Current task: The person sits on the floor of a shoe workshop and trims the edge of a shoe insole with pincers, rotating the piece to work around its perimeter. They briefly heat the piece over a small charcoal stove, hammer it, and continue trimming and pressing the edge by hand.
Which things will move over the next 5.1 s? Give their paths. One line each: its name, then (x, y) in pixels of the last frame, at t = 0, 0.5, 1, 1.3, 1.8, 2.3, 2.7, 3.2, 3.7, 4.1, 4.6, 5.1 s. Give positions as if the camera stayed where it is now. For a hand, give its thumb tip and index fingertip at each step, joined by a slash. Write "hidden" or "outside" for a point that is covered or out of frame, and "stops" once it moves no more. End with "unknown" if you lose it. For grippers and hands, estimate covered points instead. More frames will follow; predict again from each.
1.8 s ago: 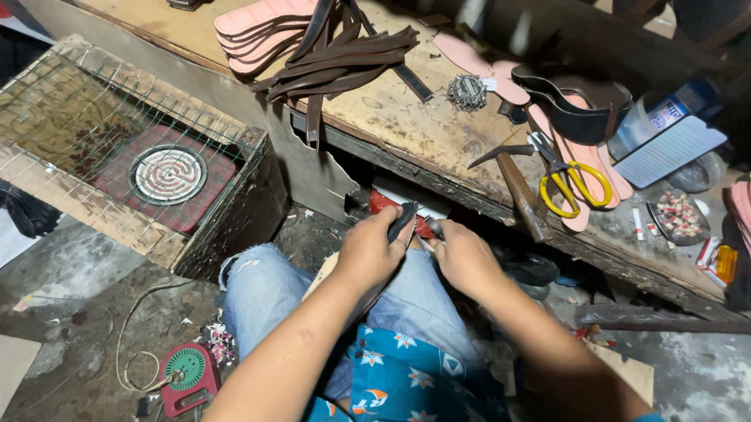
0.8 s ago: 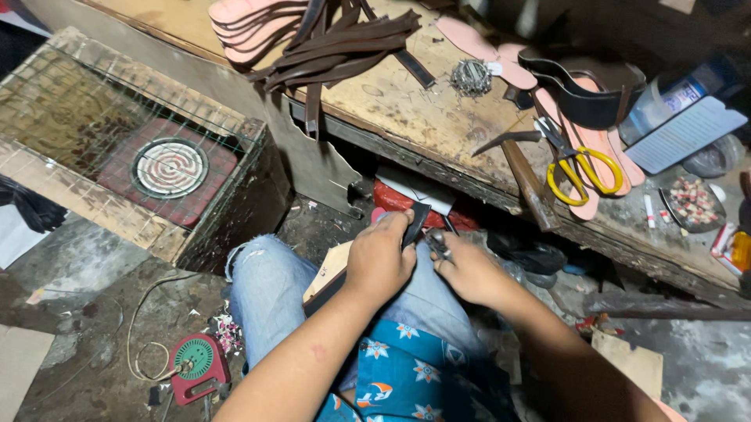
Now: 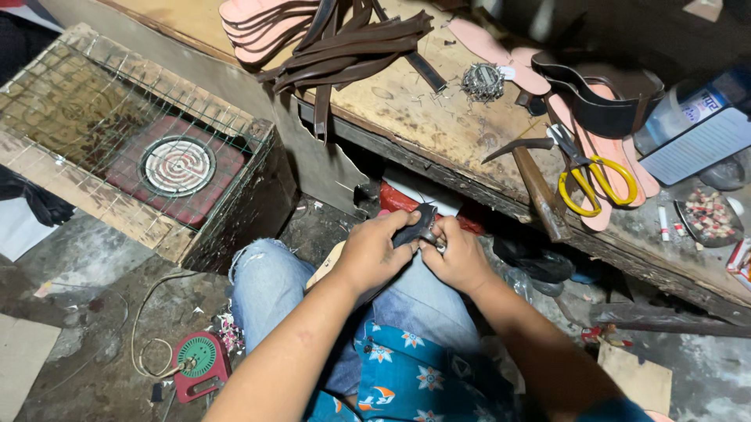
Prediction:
black shoe on wooden last with pink insole: (370, 250) (367, 262) (371, 260) (373, 257) (373, 270) (373, 253) (372, 262) (372, 267) (371, 258) (374, 262) stops
metal pincers with grey handles: (439, 240) (433, 252) (432, 258) (429, 256) (443, 255) (436, 248) (436, 265) (449, 259) (441, 254) (434, 262) (450, 268) (442, 258)
left hand: (414, 247)/(416, 218) (415, 252)/(419, 226) (416, 259)/(417, 227) (413, 245)/(414, 220) (422, 262)/(413, 224) (416, 245)/(412, 213) (425, 241)/(419, 225) (425, 259)/(418, 229) (418, 251)/(417, 222) (423, 246)/(425, 225) (428, 260)/(426, 235) (425, 249)/(423, 230)
right hand: (428, 252)/(443, 236) (438, 262)/(443, 248) (431, 275)/(440, 258) (435, 280)/(441, 254) (448, 272)/(451, 255) (433, 263)/(439, 250) (438, 283)/(442, 256) (455, 273)/(448, 244) (431, 263)/(443, 257) (439, 278)/(448, 254) (455, 289)/(460, 271) (442, 288)/(449, 268)

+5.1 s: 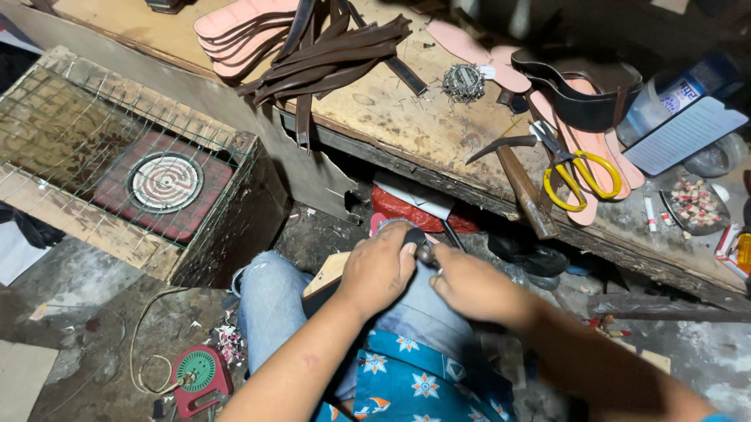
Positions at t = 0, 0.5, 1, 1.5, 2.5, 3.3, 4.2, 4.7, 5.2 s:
black shoe on wooden last with pink insole: (364, 271) (365, 274) (362, 289) (363, 286) (363, 286) (366, 282) (364, 278) (365, 288) (357, 271)
metal pincers with grey handles: (431, 258) (430, 269) (441, 285) (442, 274) (433, 291) (435, 286) (422, 281) (431, 281) (424, 281)
left hand: (412, 250)/(409, 231) (415, 258)/(420, 233) (423, 277)/(423, 247) (421, 267)/(417, 248) (419, 279)/(419, 256) (418, 279)/(420, 253) (409, 271)/(413, 247) (411, 281)/(413, 253) (392, 255)/(399, 240)
right hand: (432, 288)/(438, 267) (447, 289)/(453, 275) (448, 300)/(451, 288) (441, 297)/(442, 280) (437, 295)/(444, 287) (446, 292)/(450, 291) (432, 283)/(434, 281) (424, 310)/(427, 294) (422, 270)/(426, 269)

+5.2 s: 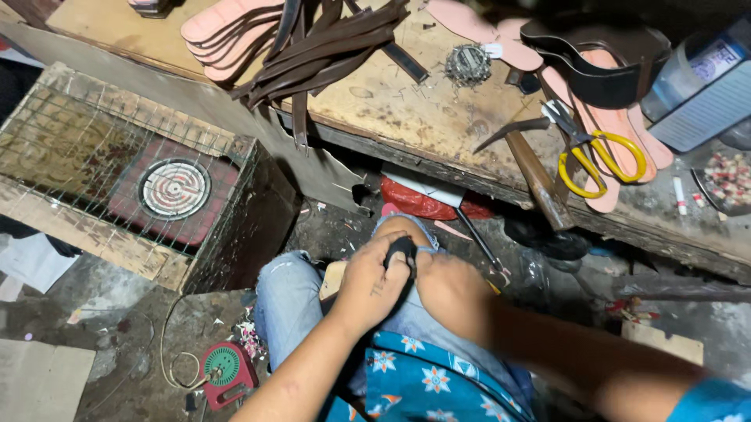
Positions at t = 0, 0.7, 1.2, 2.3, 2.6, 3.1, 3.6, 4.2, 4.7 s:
black shoe on wooden last with pink insole: (365, 277) (372, 282) (373, 272) (381, 269) (378, 271) (387, 278) (380, 296) (374, 300) (374, 304)
metal pincers with grey handles: (435, 281) (425, 283) (416, 290) (452, 335) stops
cobbler's hammer with wooden handle: (532, 169) (532, 169) (532, 169) (495, 254) (495, 286) (514, 278) (499, 234) (427, 254) (407, 252)
left hand: (400, 259)/(407, 242) (401, 276)/(407, 250) (395, 256)/(401, 242) (417, 263)/(413, 248) (425, 263)/(421, 248) (413, 231)/(412, 226) (346, 194)/(397, 221) (329, 195)/(394, 217) (316, 201)/(390, 218)
right hand: (434, 269)/(439, 267) (413, 320)/(432, 315) (400, 328)/(413, 324) (497, 263)/(494, 257) (474, 296)/(467, 263) (485, 287)/(484, 272) (474, 271)/(481, 251) (435, 285)/(454, 261) (431, 291)/(446, 278)

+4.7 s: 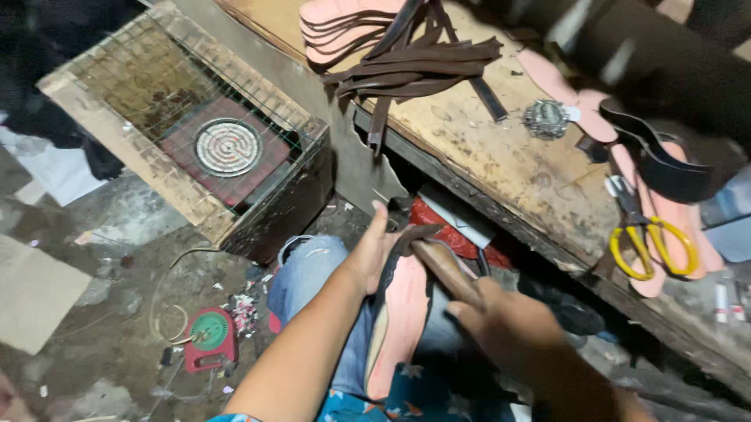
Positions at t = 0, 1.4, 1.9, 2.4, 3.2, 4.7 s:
black shoe on wooden last with pink insole: (399, 312) (369, 288) (343, 297) (384, 292) (397, 299) (301, 324)
cobbler's hammer with wooden handle: (449, 272) (510, 292) (437, 300) (539, 294) (517, 337) (407, 308)
left hand: (374, 199)/(437, 235) (395, 290)/(395, 255) (363, 298)/(363, 261) (426, 308)/(429, 266) (433, 320)/(442, 277) (303, 334)/(289, 286)
right hand: (461, 316)/(477, 307) (506, 320)/(505, 276) (459, 332)/(467, 281) (521, 332)/(542, 285) (512, 365)/(524, 333) (426, 336)/(420, 283)

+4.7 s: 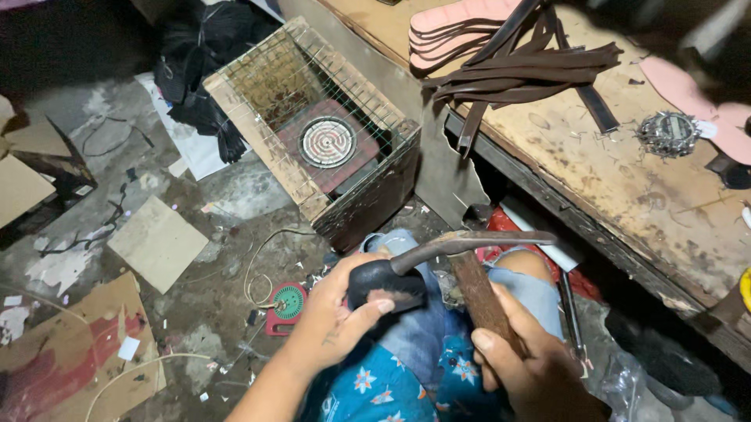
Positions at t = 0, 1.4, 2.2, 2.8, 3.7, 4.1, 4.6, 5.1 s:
black shoe on wooden last with pink insole: (385, 293) (384, 230) (413, 246) (429, 288) (411, 305) (403, 302) (413, 311) (397, 308)
cobbler's hammer with wooden handle: (483, 299) (666, 244) stops
left hand: (386, 302)/(379, 260) (392, 252)/(378, 201) (406, 271)/(392, 220) (427, 344)/(452, 325) (415, 290)/(419, 260) (407, 283)/(398, 252) (400, 282)/(380, 221) (389, 266)/(396, 222)
right hand: (498, 333)/(497, 283) (432, 240)/(432, 240) (423, 282)/(425, 242) (471, 277)/(429, 272) (443, 284)/(434, 239) (434, 292)/(436, 245) (433, 267)/(412, 270) (421, 269)/(416, 243)

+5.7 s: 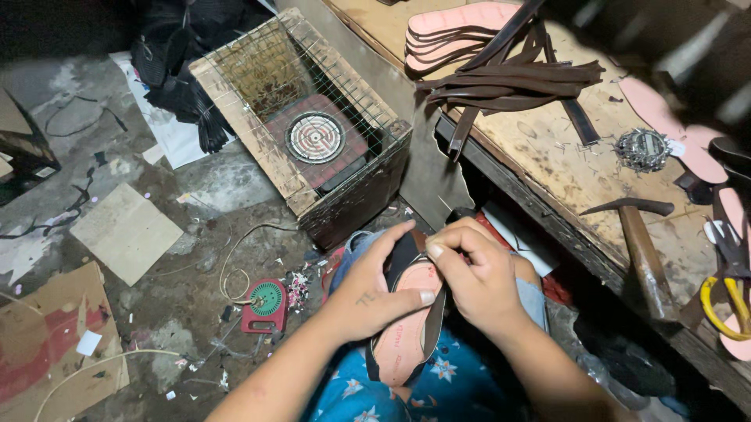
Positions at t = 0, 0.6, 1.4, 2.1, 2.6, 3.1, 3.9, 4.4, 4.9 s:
black shoe on wooden last with pink insole: (405, 307) (379, 275) (407, 309) (413, 262) (401, 219) (476, 256) (473, 273) (474, 284) (465, 275)
metal pincers with grey handles: hidden (515, 376) (452, 363) (456, 296) (431, 226) (488, 316) (557, 373) (520, 362) (501, 362)
left hand: (429, 299)/(411, 220) (393, 301)/(373, 220) (429, 325)/(404, 256) (424, 276)/(413, 202) (413, 233)/(401, 151) (472, 280)/(503, 222) (499, 268)/(503, 237) (513, 313)/(527, 280) (512, 291)/(514, 259)
right hand: (453, 261)/(452, 259) (512, 402)/(521, 362) (466, 407)/(447, 335) (442, 307)/(462, 287) (418, 238)/(435, 229) (477, 328)/(466, 321) (521, 382)/(520, 347) (514, 362)/(498, 346) (510, 358)/(490, 333)

